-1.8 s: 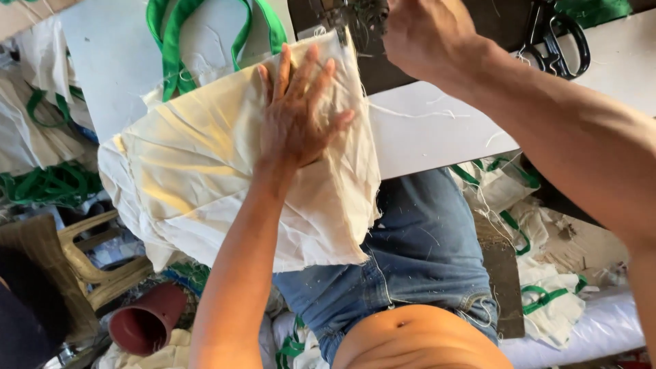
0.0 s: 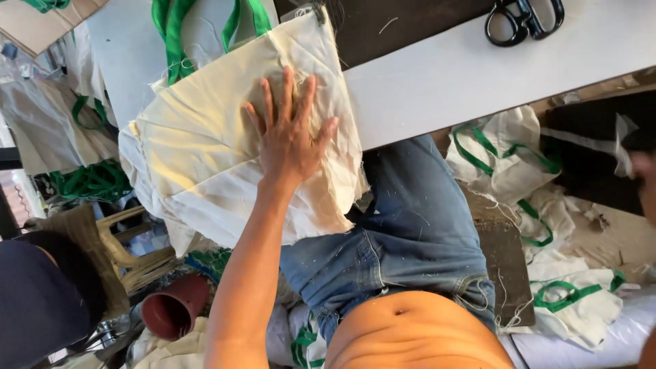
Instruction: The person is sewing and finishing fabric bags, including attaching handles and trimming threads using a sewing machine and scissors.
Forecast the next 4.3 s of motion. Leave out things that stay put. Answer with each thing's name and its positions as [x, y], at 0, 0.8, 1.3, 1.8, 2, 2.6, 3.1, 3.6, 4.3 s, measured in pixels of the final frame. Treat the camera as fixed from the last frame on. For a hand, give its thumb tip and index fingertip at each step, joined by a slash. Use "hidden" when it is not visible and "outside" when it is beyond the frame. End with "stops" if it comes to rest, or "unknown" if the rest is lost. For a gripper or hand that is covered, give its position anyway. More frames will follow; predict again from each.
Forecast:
cream fabric bag with green handles: [246, 133] [265, 146] [263, 159] [260, 159] [255, 166] [228, 179] [207, 187] [189, 199] [210, 169]
left hand: [334, 118]/[310, 74] [345, 211]/[343, 196] [343, 212]/[336, 222] [341, 227]/[338, 235] [331, 229]/[332, 238] [316, 232]/[312, 236] [301, 234]/[299, 238] [290, 241]/[290, 244] [272, 228]/[273, 244]
right hand: [625, 160]/[621, 162] [360, 202]/[361, 182] [357, 226]/[358, 196] [349, 227]/[349, 197] [358, 226]/[349, 196] [336, 245]/[333, 248] [310, 251]/[313, 251] [293, 259]/[294, 254] [326, 141]/[326, 130]

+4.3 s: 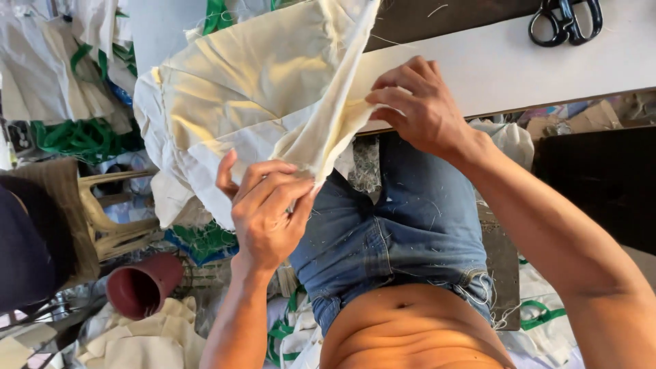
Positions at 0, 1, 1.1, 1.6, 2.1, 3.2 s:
cream fabric bag with green handles: [256, 108] [255, 78] [253, 77] [244, 82] [239, 82] [234, 92]
left hand: [313, 174]/[311, 190] [294, 164]/[296, 176] [293, 164]/[296, 176] [293, 172]/[298, 181] [296, 171]/[300, 180] [282, 170]/[282, 176]
right hand: [367, 108]/[371, 96] [341, 48]/[348, 59] [342, 45]/[348, 58] [337, 49]/[339, 66] [330, 54]/[336, 58] [331, 51]/[336, 61]

